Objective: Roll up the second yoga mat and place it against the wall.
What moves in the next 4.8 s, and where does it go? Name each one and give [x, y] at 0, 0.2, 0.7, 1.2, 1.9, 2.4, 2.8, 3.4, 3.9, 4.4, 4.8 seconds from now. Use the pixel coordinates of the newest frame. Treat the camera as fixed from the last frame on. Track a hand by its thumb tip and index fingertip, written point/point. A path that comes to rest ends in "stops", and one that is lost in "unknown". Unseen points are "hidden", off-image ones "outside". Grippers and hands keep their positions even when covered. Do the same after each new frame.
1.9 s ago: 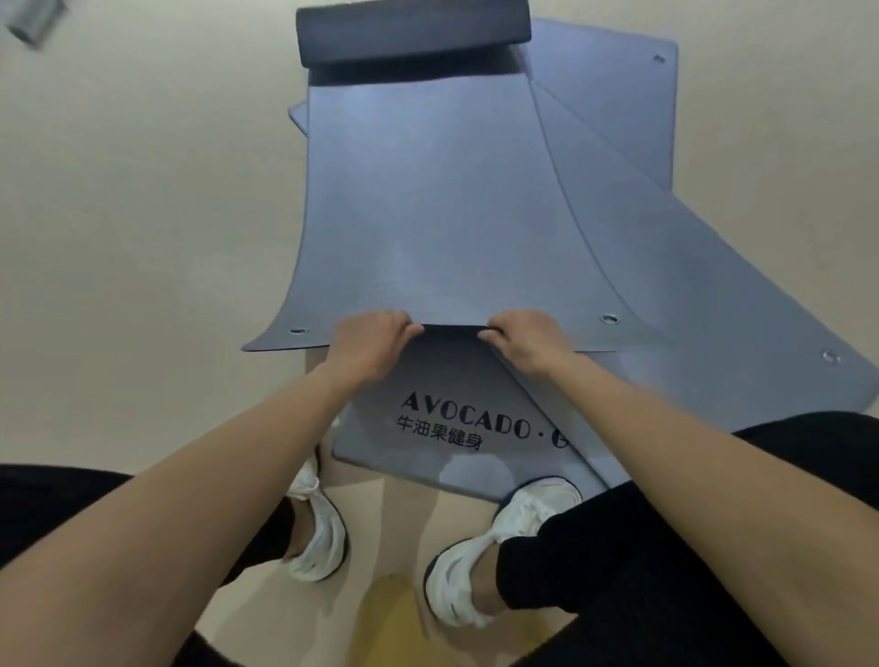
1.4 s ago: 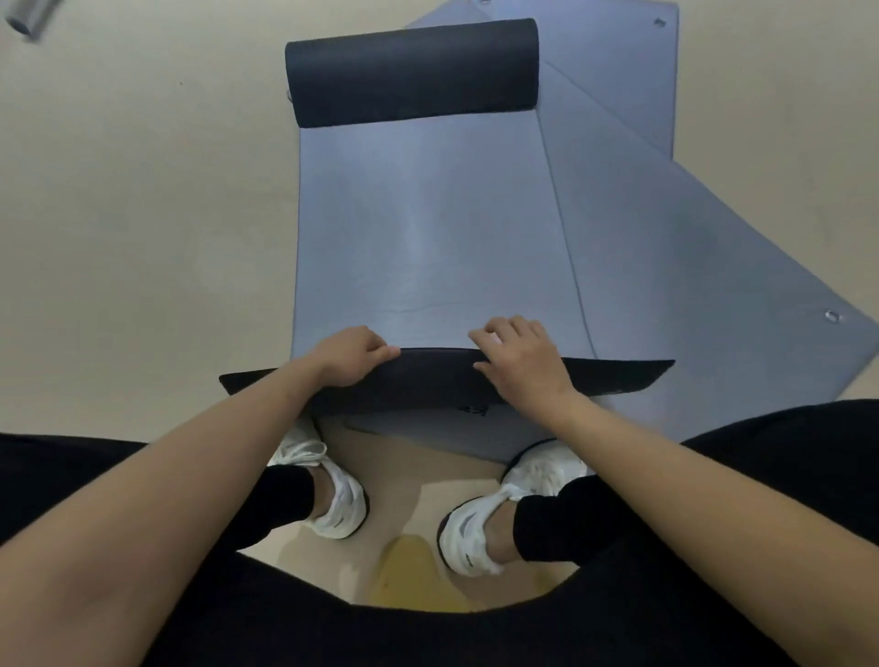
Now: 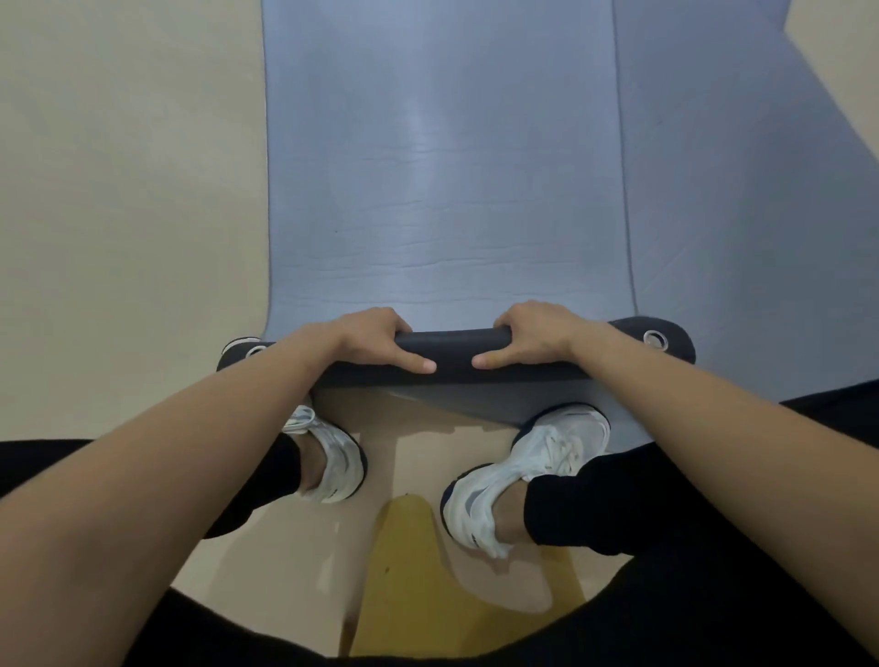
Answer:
blue-gray yoga mat with black underside: [450, 206] [447, 213] [451, 211] [450, 183] [444, 129] [466, 165] [472, 193] [478, 173] [474, 151] [482, 143] [492, 241]
left hand: [436, 367]/[411, 363] [437, 347]/[409, 352] [435, 372]/[418, 296] [435, 343]/[428, 272] [439, 305]/[424, 236] [442, 344]/[422, 308] [449, 338]/[435, 306] [446, 328]/[434, 257] [458, 257]/[441, 211] [460, 258]/[433, 215] [458, 348]/[434, 299]
right hand: [472, 361]/[515, 352] [475, 354]/[512, 320] [470, 324]/[507, 310] [480, 340]/[501, 286] [486, 279]/[494, 240] [496, 312]/[511, 307] [506, 380]/[525, 301] [506, 287]/[526, 241] [498, 290]/[527, 220] [495, 277]/[526, 256] [503, 353]/[526, 341]

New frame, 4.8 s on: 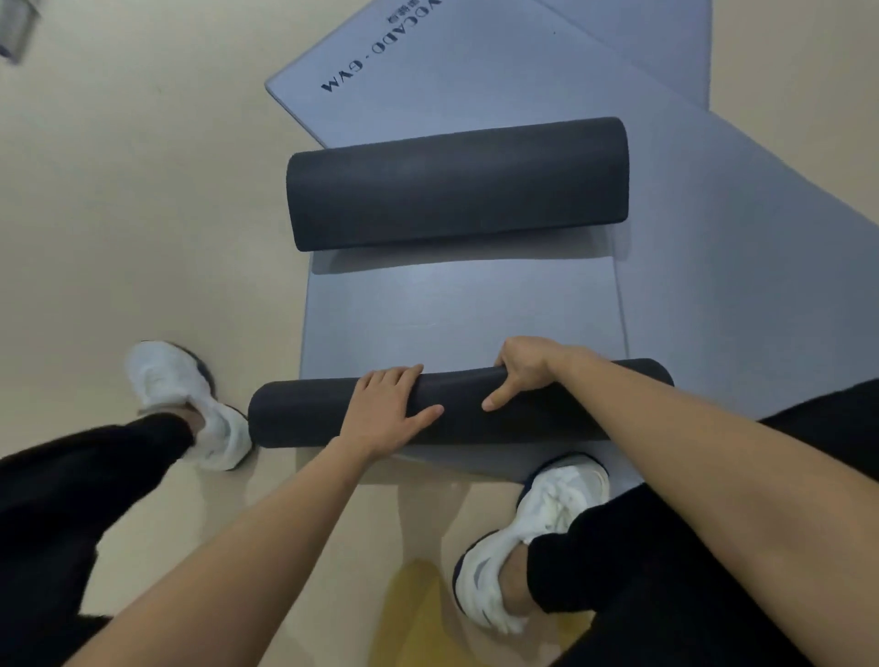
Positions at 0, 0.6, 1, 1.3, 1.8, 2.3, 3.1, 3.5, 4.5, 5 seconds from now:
blue-gray yoga mat with black underside: [461, 309] [442, 308] [437, 299] [438, 289] [440, 282] [446, 380] [445, 376] [445, 364] [443, 342] [439, 315]
left hand: [440, 405]/[419, 364] [441, 398]/[430, 328] [431, 355]/[408, 317] [443, 384]/[414, 317] [439, 335]/[419, 285] [442, 429]/[425, 383] [462, 469]/[447, 379] [465, 459]/[452, 369] [447, 380]/[423, 342] [438, 402]/[412, 332]
right hand: [483, 407]/[506, 395] [464, 375]/[483, 343] [481, 398]/[485, 333] [474, 369]/[481, 308] [498, 357]/[483, 273] [517, 435]/[485, 368] [506, 350]/[498, 292] [495, 247]/[486, 222] [488, 445]/[472, 356] [469, 356]/[478, 296]

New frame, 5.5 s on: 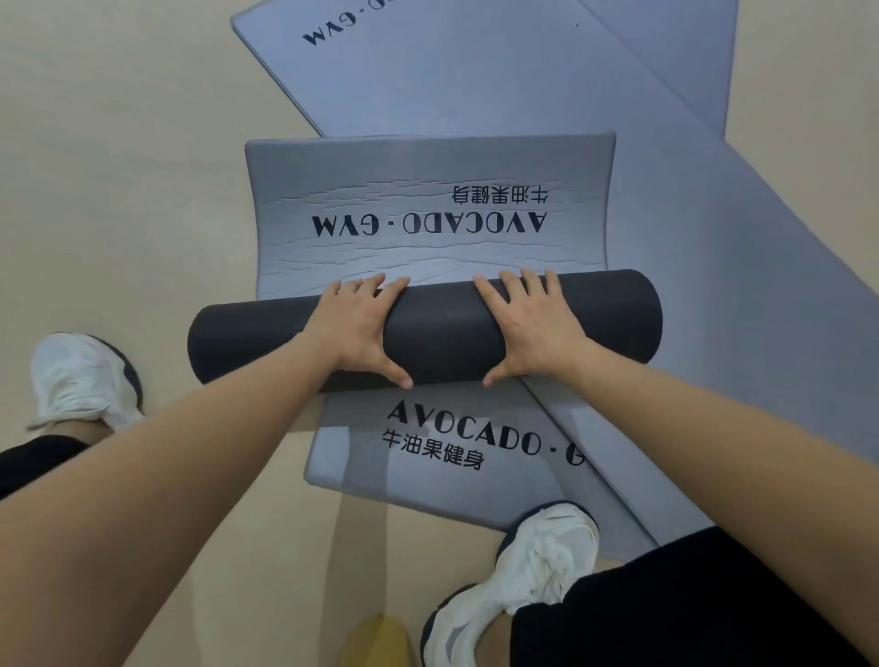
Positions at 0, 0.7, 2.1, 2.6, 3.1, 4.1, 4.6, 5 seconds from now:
blue-gray yoga mat with black underside: [431, 303] [454, 445] [454, 365] [447, 329] [338, 336] [350, 287] [286, 310] [294, 487]
left hand: [417, 382]/[402, 277] [413, 481]/[412, 418] [479, 415]/[462, 331] [475, 343]/[455, 287] [464, 430]/[460, 357] [474, 397]/[412, 366] [270, 346]/[237, 279] unknown
right hand: [484, 388]/[485, 275] [502, 485]/[490, 431] [591, 322]/[625, 285] [608, 346]/[658, 289] [525, 385]/[533, 348] [491, 368]/[494, 329] [422, 308]/[394, 373] [587, 413]/[411, 402]

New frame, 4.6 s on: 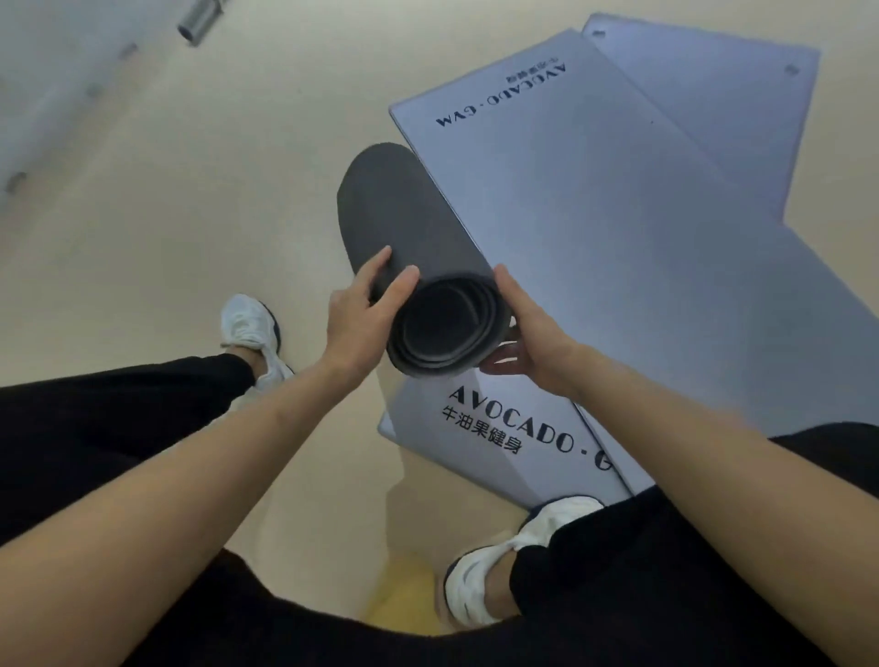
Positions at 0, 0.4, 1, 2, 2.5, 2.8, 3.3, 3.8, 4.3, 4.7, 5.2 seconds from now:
blue-gray yoga mat with black underside: [419, 261] [455, 266] [463, 188] [340, 82] outside outside outside outside outside outside outside
left hand: [414, 269]/[393, 246] [326, 225]/[370, 197] [360, 95]/[387, 84] outside unknown
right hand: [494, 269]/[469, 320] [556, 268]/[485, 279] [549, 113]/[532, 141] outside unknown

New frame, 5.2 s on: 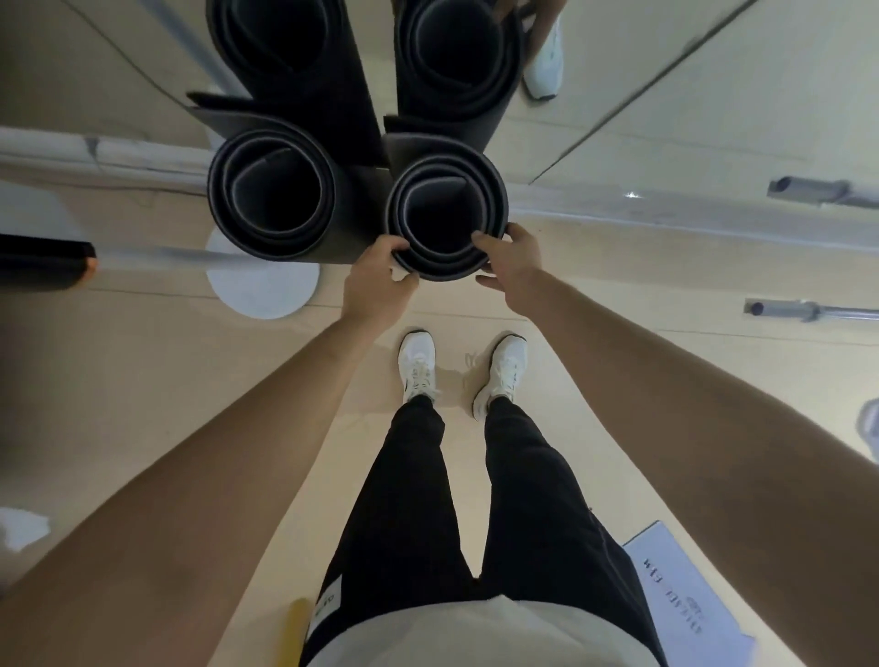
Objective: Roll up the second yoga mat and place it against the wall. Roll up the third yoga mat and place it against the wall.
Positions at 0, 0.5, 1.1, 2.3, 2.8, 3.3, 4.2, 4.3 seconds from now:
blue-gray yoga mat with black underside: [680, 605] [680, 605] [680, 605] [680, 605] [680, 605] [680, 605] outside outside
left hand: [416, 274]/[407, 246] [432, 325]/[434, 311] [569, 646]/[581, 646] outside outside outside outside outside
right hand: [473, 235]/[488, 229] [504, 361]/[505, 343] outside outside outside outside outside outside

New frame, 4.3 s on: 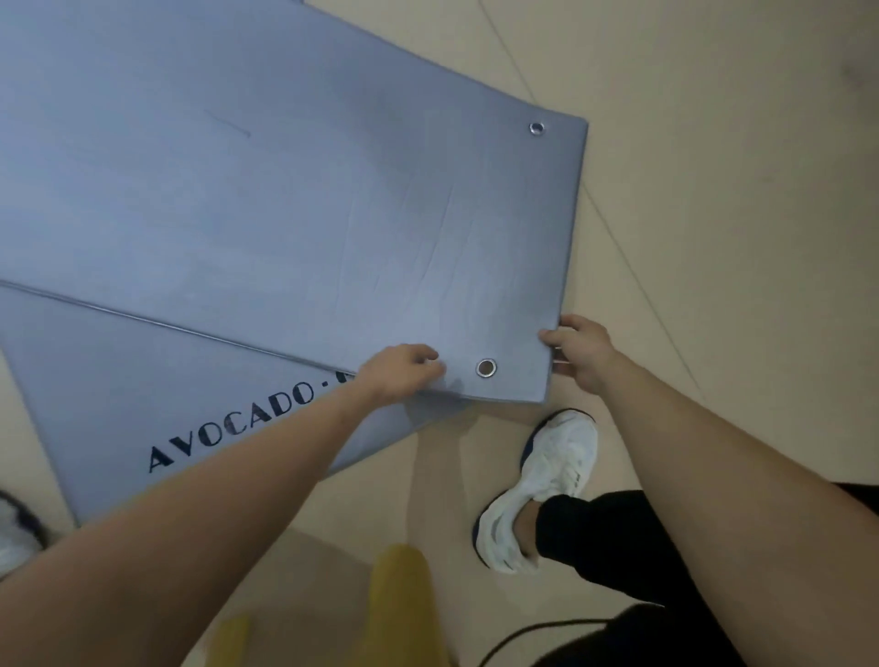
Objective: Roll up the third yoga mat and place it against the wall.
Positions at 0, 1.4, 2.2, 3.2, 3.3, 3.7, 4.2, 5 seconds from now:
blue-gray yoga mat with black underside: [247, 179] outside [36, 299] [138, 315] [148, 318] [133, 341] [139, 346] [127, 325]
left hand: [447, 370]/[436, 356] [1, 546]/[74, 527] [112, 530]/[119, 539] [245, 502]/[190, 449] [249, 500]/[199, 452] [202, 520]/[171, 536] [175, 472]/[136, 508] [197, 468]/[142, 430]
right hand: [540, 338]/[545, 326] [341, 352]/[365, 347] [247, 462]/[198, 426] [305, 442]/[298, 391] [307, 444]/[310, 404] [263, 470]/[302, 432] [285, 468]/[245, 411] [227, 420]/[225, 378]

